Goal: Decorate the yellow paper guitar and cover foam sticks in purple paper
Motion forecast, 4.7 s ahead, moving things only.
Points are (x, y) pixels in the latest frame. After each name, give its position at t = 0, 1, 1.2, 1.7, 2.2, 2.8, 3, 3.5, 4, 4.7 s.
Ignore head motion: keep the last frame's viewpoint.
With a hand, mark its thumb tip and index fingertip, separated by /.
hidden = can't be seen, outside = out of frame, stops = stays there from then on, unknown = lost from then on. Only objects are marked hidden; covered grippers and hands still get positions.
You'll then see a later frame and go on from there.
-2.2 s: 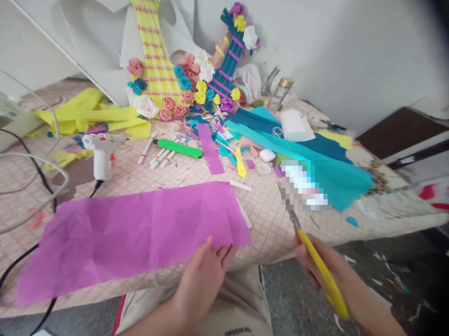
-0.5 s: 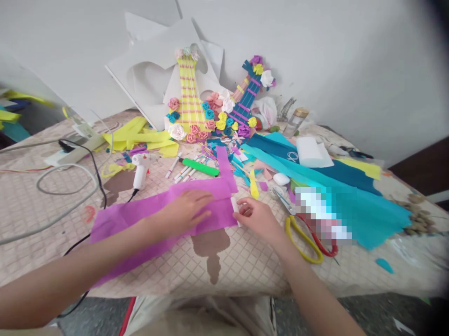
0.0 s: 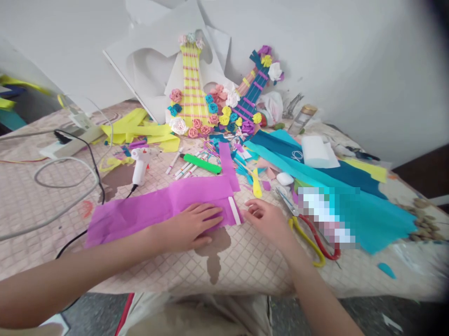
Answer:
white foam stick: (234, 211) (254, 206) (255, 204) (242, 213) (236, 217) (235, 216) (235, 215) (235, 215) (235, 217) (233, 219)
left hand: (213, 241)/(228, 221) (204, 236)/(220, 228) (209, 249)/(222, 231) (210, 237)/(214, 234) (231, 212)/(237, 211) (232, 218)/(239, 216) (230, 217)/(238, 213) (228, 217)/(236, 216) (227, 217)/(237, 214) (229, 219)/(236, 218)
right hand: (243, 212)/(244, 208) (268, 209)/(265, 205) (259, 209)/(256, 205) (245, 223)/(243, 220) (233, 221)/(237, 218) (242, 224)/(241, 221) stops

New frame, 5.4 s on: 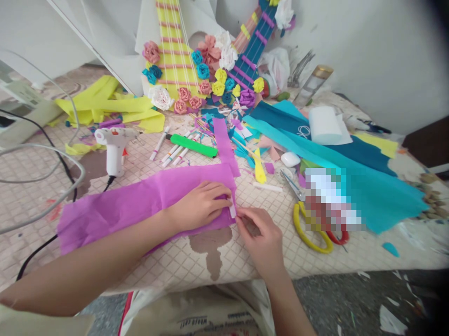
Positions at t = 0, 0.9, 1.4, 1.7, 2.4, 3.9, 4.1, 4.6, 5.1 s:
white foam stick: (232, 209) (231, 208) (231, 205) (230, 205) (229, 203) (232, 201) (228, 202) (218, 211) (214, 177)
left hand: (223, 207)/(233, 207) (231, 201)/(236, 198) (229, 197)/(234, 197) (229, 199)/(233, 199) (228, 197)/(229, 199) (210, 198)/(218, 191) (207, 191)/(217, 188) (213, 209)/(218, 202) (201, 177)/(202, 174)
right hand: (243, 218)/(236, 213) (237, 217)/(231, 213) (237, 218)/(231, 211) (234, 219)/(231, 212) (235, 214)/(227, 212) (240, 211)/(240, 209) (233, 214)/(232, 213) (235, 212)/(237, 210) (306, 219)/(310, 208)

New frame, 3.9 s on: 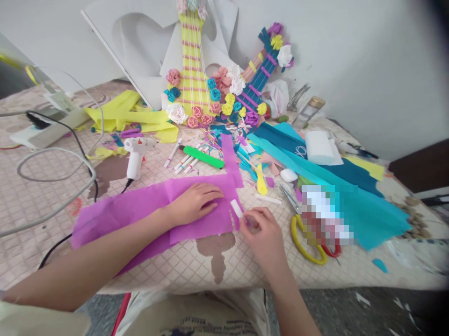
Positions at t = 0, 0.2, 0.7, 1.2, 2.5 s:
large purple paper sheet: (158, 215) (158, 215) (158, 215) (158, 215) (150, 235)
white foam stick: (237, 209) (234, 210) (224, 217) (222, 186) hidden
left hand: (217, 205)/(225, 199) (215, 199)/(224, 196) (219, 215)/(224, 209) (212, 185)/(211, 183) (205, 234)/(210, 230)
right hand: (244, 219)/(243, 217) (238, 220)/(237, 220) (239, 219)/(240, 218) (303, 230)/(306, 221) unknown

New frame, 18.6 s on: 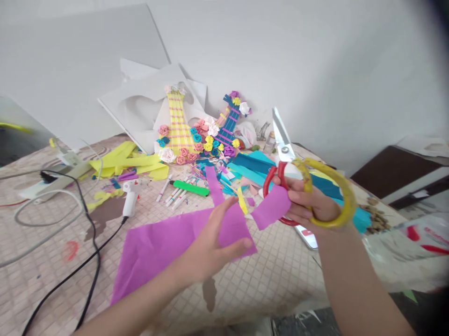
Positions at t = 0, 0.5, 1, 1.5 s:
scissors with yellow and red handles: (296, 177) (275, 166) (217, 163) (237, 158)
purple paper strip: (271, 208) (245, 210) (213, 184) (213, 183)
left hand: (248, 241)/(238, 204) (248, 233)/(246, 241) (227, 224)/(227, 226) (203, 289)/(214, 261)
right hand: (287, 194)/(281, 191) (256, 175)/(262, 172) (216, 160)/(216, 158) (232, 158)/(234, 158)

